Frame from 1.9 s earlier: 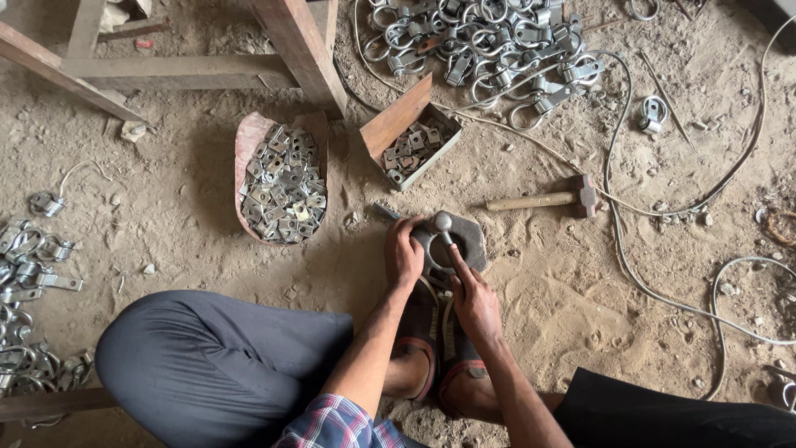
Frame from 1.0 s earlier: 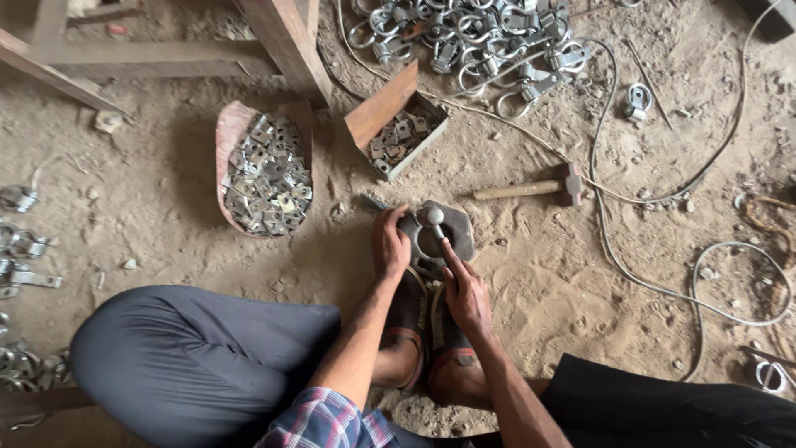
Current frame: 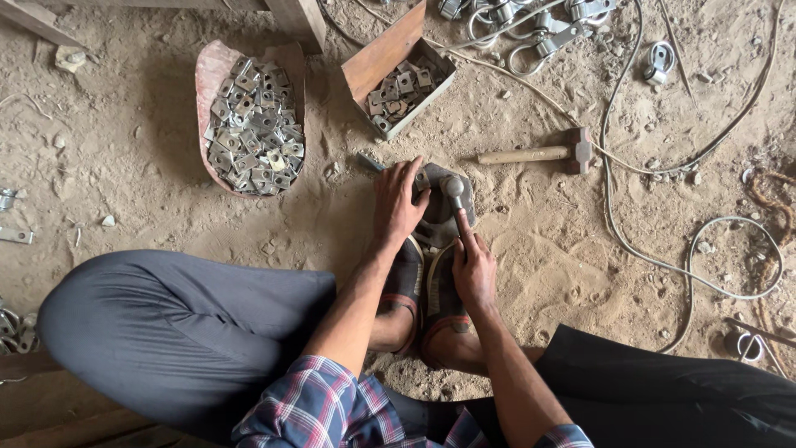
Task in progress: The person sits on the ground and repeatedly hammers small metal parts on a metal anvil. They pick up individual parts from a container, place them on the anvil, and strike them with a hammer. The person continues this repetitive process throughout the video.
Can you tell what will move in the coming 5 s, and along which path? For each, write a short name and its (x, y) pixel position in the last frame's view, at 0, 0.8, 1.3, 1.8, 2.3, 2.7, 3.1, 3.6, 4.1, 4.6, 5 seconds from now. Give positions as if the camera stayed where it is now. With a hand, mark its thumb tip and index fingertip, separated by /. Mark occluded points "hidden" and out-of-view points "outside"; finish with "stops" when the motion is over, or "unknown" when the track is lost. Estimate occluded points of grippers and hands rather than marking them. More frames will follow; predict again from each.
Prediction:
ball-peen hammer: (456, 202) (437, 189) (459, 195) (462, 198) (461, 197) (463, 197) (455, 178) (430, 193) (459, 189) stops
left hand: (428, 192)/(416, 156) (401, 188)/(397, 156) (424, 186)/(417, 157) (429, 189)/(418, 167) (433, 196)/(414, 163) (426, 188)/(405, 159) (392, 184)/(388, 159) (394, 188)/(390, 163) (424, 194)/(422, 160) (427, 190)/(419, 164) (424, 191)/(416, 156)
right hand: (458, 240)/(463, 210) (443, 235)/(444, 199) (458, 236)/(464, 202) (458, 240)/(465, 205) (458, 239)/(466, 203) (460, 237)/(468, 203) (454, 223)/(462, 191) (439, 235)/(440, 202) (459, 231)/(465, 199) stops

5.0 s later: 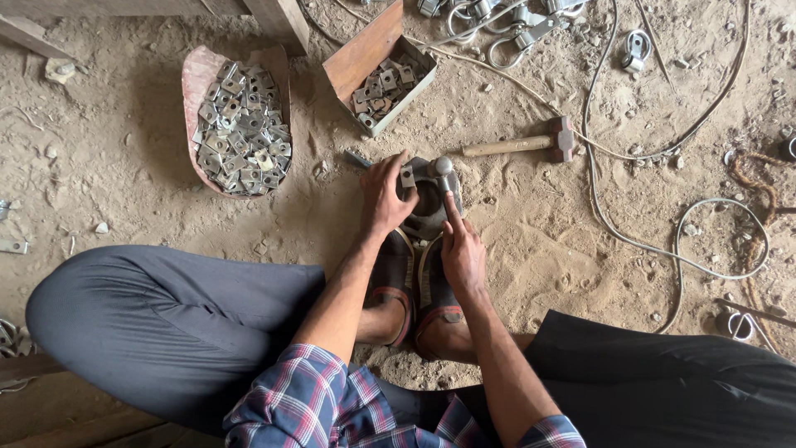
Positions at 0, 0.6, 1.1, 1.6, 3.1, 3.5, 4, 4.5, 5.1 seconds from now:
ball-peen hammer: (444, 182) (421, 182) (436, 182) (442, 187) (420, 183) (434, 177) (435, 190) (439, 189) (422, 185)
small metal plate with hole: (407, 177) (393, 183) (398, 177) (392, 169) hidden (402, 171) (402, 175) (401, 171) (400, 180)
left hand: (410, 187)/(401, 153) (380, 183)/(373, 151) (409, 190)/(390, 157) (405, 174)/(387, 149) (377, 183)/(368, 151) (385, 179)/(378, 152) (406, 180)/(400, 171) (401, 177)/(393, 170) (377, 182)/(380, 163)
right hand: (445, 224)/(450, 192) (431, 219)/(436, 188) (440, 224)/(444, 191) (444, 227)/(449, 195) (426, 224)/(426, 190) (435, 221)/(440, 189) (438, 228)/(441, 196) (439, 227)/(444, 196) (431, 224)/(433, 195)

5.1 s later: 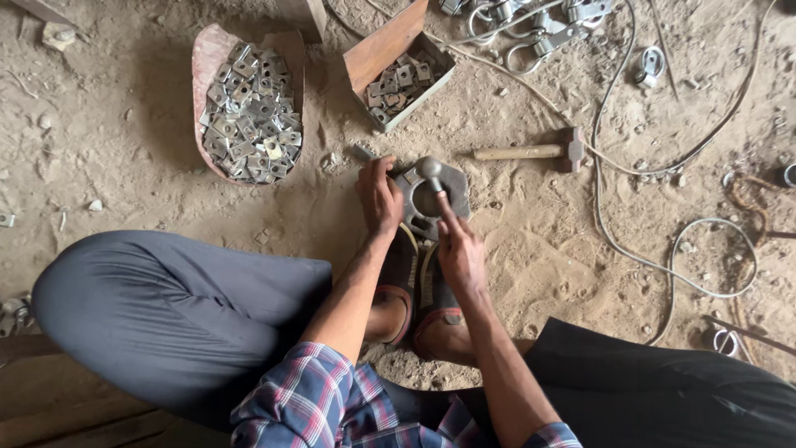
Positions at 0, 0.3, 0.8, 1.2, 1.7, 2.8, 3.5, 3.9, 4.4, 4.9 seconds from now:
ball-peen hammer: (435, 184) (433, 190) (452, 189) (455, 190) (457, 189) (433, 181) (450, 189) stops
left hand: (388, 178)/(393, 159) (399, 178)/(396, 162) (415, 175)/(408, 171) (418, 178)/(413, 166) (421, 182)/(408, 147) (395, 179)/(382, 145) (417, 180)/(406, 158) (406, 183)/(413, 163) (417, 181)/(407, 164) (419, 185)/(405, 149)
right hand: (442, 224)/(445, 195) (439, 230)/(442, 198) (450, 229)/(456, 199) (450, 229)/(460, 199) (453, 229)/(461, 198) (440, 225)/(441, 191) (448, 227)/(458, 197) stops

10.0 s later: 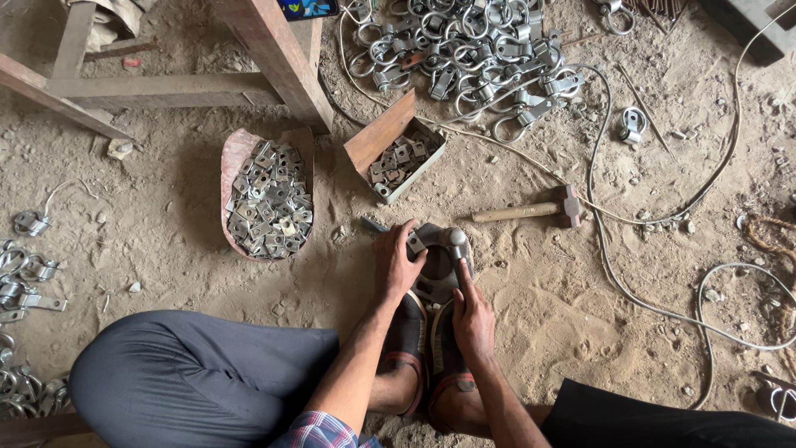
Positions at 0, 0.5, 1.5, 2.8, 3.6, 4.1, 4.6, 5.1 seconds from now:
ball-peen hammer: (459, 253) (459, 252) (459, 253) (436, 243) (460, 251) stops
left hand: (427, 252)/(412, 218) (426, 252)/(413, 219) (428, 253)/(412, 221) (401, 243)/(397, 219) (428, 245)/(413, 222) stops
right hand: (457, 289)/(465, 259) (457, 289)/(465, 259) (456, 290)/(466, 260) (443, 285)/(444, 251) (460, 290)/(467, 260) stops

